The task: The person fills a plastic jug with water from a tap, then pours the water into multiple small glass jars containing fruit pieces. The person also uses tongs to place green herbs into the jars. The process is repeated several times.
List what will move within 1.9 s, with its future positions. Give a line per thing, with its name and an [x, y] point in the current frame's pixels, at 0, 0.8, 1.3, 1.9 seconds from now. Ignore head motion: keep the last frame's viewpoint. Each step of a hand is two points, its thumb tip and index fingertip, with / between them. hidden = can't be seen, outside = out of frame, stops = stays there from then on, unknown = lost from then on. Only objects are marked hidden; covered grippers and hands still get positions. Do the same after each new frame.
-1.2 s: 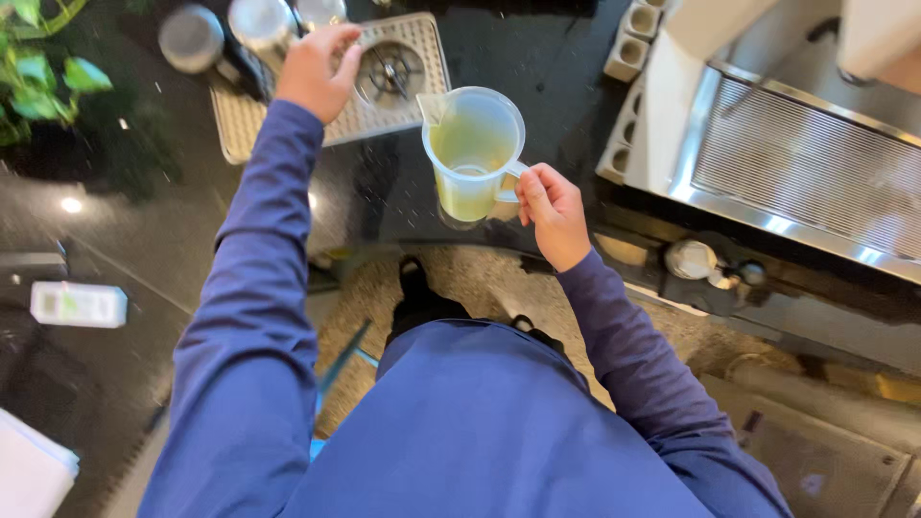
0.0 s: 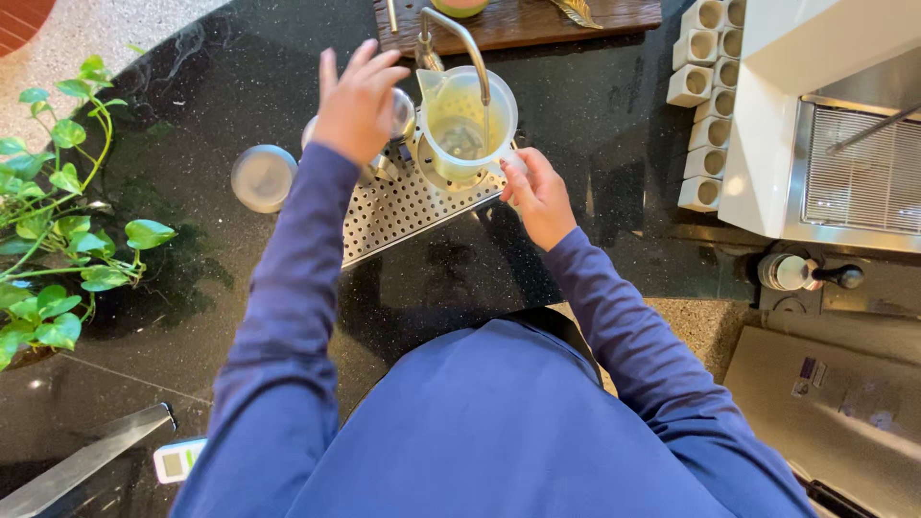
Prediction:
translucent plastic measuring jug: [465, 129] [546, 123] hidden hidden
left hand: [391, 92]/[406, 69] [692, 396]/[693, 401] outside outside
right hand: [513, 164]/[506, 164] [686, 368]/[680, 360] outside outside

